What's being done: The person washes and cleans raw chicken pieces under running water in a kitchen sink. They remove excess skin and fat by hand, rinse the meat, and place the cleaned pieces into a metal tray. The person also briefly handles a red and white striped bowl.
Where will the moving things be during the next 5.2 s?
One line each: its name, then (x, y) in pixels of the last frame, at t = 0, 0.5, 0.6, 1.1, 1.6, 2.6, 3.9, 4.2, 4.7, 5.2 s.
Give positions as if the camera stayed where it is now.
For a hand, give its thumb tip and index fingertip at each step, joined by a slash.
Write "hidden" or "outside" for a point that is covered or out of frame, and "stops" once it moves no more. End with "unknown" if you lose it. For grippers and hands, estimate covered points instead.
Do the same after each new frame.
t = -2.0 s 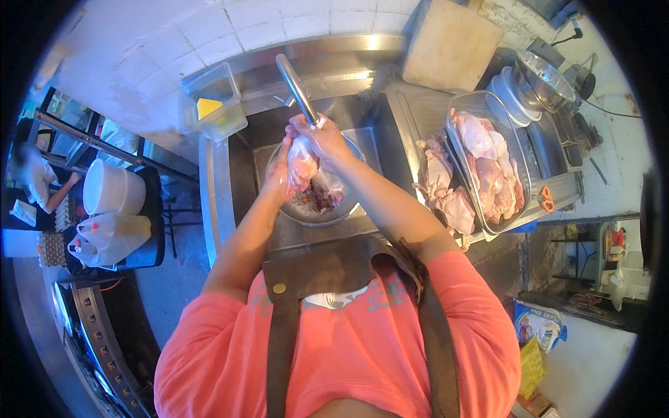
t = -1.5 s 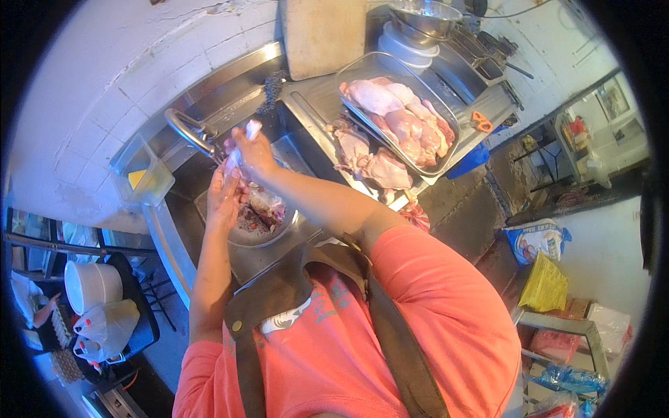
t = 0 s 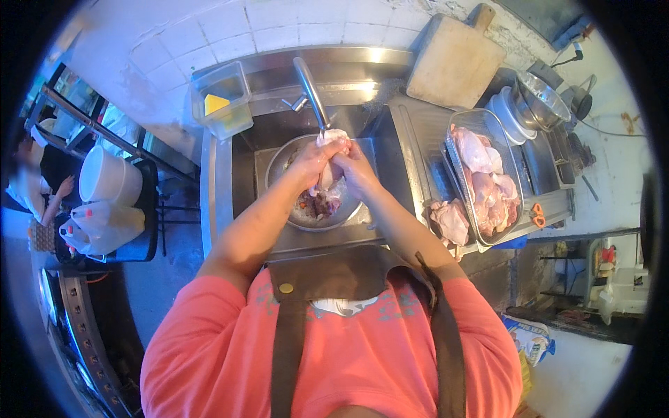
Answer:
raw chicken piece with skin: (331, 157) (328, 176) (332, 167) (343, 170) (335, 163) (338, 149) (347, 150) (339, 157) (337, 171) (334, 183)
left hand: (341, 140)/(343, 142) (325, 107)/(328, 122) (314, 101)/(320, 112) (334, 115)/(333, 115) (340, 124)/(339, 133) (335, 150)/(321, 143) (331, 141)/(333, 139) (326, 152)/(324, 151) (327, 157)/(324, 163) (318, 158)/(317, 161)
right hand: (332, 157)/(336, 143) (326, 166)/(322, 155) (334, 162)/(328, 150) (343, 153)/(336, 143) (348, 128)/(335, 134) (354, 130)/(337, 131) (338, 143)/(338, 139) (332, 153)/(335, 153) (330, 163)/(330, 157) (339, 159)/(338, 160)

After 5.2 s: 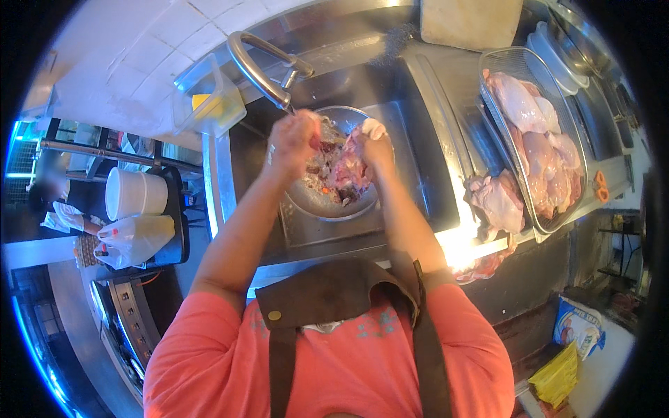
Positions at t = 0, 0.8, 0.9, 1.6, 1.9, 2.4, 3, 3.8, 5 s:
raw chicken piece with skin: (352, 160) (352, 149) (347, 151) (340, 160) (344, 150) (350, 152) (351, 112) (342, 165) (344, 156)
left hand: (316, 136)/(315, 140) (344, 130)/(351, 115) (343, 135)/(348, 120) (333, 115)/(337, 125) (337, 117)/(339, 110) (343, 126)/(345, 120) (325, 115)/(323, 103) (332, 139)/(335, 114) (353, 139)/(344, 126)
right hand: (353, 130)/(354, 131) (369, 110)/(351, 116) (364, 113)/(345, 121) (351, 117)/(328, 128) (361, 112)/(336, 118) (364, 112)/(349, 118) (409, 106)/(368, 96) (353, 113)/(324, 127) (365, 112)/(344, 109)

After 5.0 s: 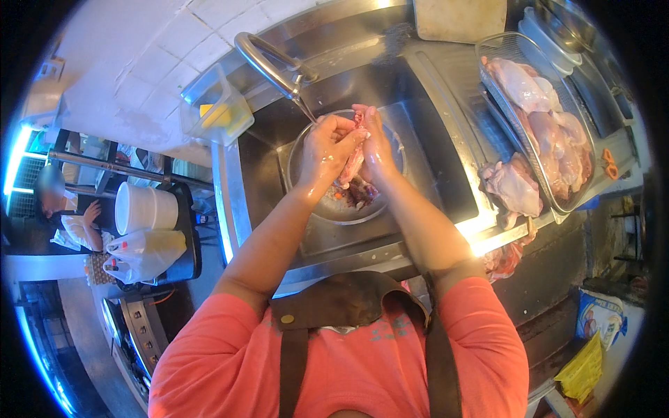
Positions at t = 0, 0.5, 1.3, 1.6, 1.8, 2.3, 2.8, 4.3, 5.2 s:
left hand: (363, 135)/(353, 125) (355, 136)/(354, 129) (355, 139)/(352, 135) (357, 140)/(353, 133) (361, 145)/(356, 131) (363, 145)/(355, 131) (358, 146)/(355, 139) (280, 133)/(283, 130) (350, 140)/(349, 143)
right hand: (372, 109)/(351, 109) (362, 112)/(354, 117) (362, 112)/(351, 120) (365, 109)/(349, 116) (363, 111)/(347, 121) (366, 110)/(348, 120) (366, 109)/(343, 122) (373, 115)/(367, 119) (352, 120)/(361, 116)

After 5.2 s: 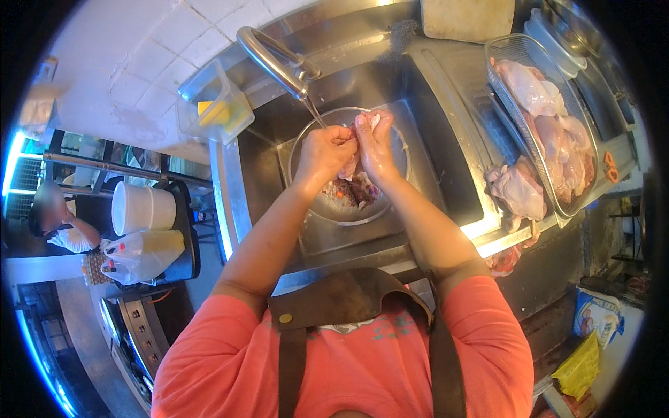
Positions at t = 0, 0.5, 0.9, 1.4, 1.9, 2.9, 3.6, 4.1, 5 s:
raw chicken piece with skin: (358, 146) (345, 125) (354, 142) (348, 122) (348, 122) (349, 125) (342, 130) stops
left hand: (356, 139)/(354, 142) (343, 114)/(342, 121) (329, 123)/(331, 126) (349, 129)/(344, 121) (344, 136)/(342, 137) (348, 131)/(345, 128) (329, 129)/(329, 127) (333, 143)/(342, 135) (336, 142)/(338, 135)
right hand: (359, 119)/(367, 115) (334, 145)/(342, 114) (360, 125)/(352, 114) (357, 134)/(351, 108) (356, 134)/(351, 111) (360, 136)/(354, 112) (358, 135)/(351, 118) (348, 144)/(334, 118) (355, 154)/(335, 113)

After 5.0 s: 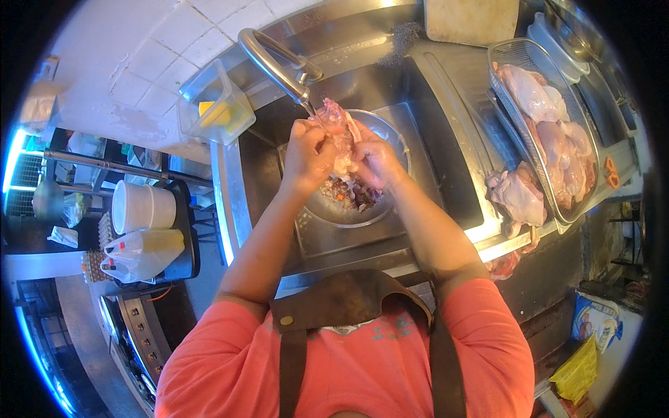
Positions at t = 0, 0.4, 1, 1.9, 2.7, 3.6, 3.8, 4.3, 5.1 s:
raw chicken piece with skin: (338, 136) (335, 130) (329, 142) (317, 137) (310, 133) (329, 160) (324, 153) (329, 138) (345, 160)
left hand: (336, 146)/(338, 138) (352, 154)/(349, 150) (312, 132)/(308, 117) (300, 124)/(294, 108) (292, 127)/(284, 111) (313, 156)/(307, 142) (315, 156)/(312, 143) (316, 130)/(304, 122) (377, 137)/(367, 138)
right hand: (354, 157)/(335, 117) (352, 160)/(336, 116) (344, 150)/(328, 123) (342, 140)/(328, 129) (343, 139)/(336, 130) (350, 161)/(350, 162) (351, 154)/(352, 157) (359, 130)/(353, 135) (366, 137)/(352, 138)

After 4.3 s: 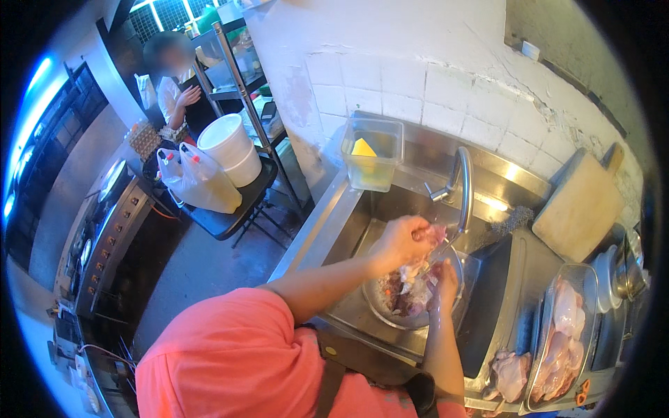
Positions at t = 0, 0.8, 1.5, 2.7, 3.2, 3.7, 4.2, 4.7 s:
raw chicken piece with skin: (426, 251) (422, 274) (424, 272) (390, 255) (418, 264) (410, 284) (490, 274) (583, 318)
left hand: (430, 242)/(425, 229) (458, 277)/(450, 272) (427, 251)/(421, 261) (395, 234)/(391, 248) (419, 257)/(419, 260) (359, 268)/(349, 276) (341, 298)/(331, 292) (409, 340)/(405, 334)
right hand: (446, 261)/(437, 260) (445, 269)/(435, 261) (452, 262)/(436, 257) (408, 276)/(405, 280) (426, 270)/(422, 260) (414, 281)/(420, 267) (493, 274)/(501, 266) (565, 324)/(576, 313)

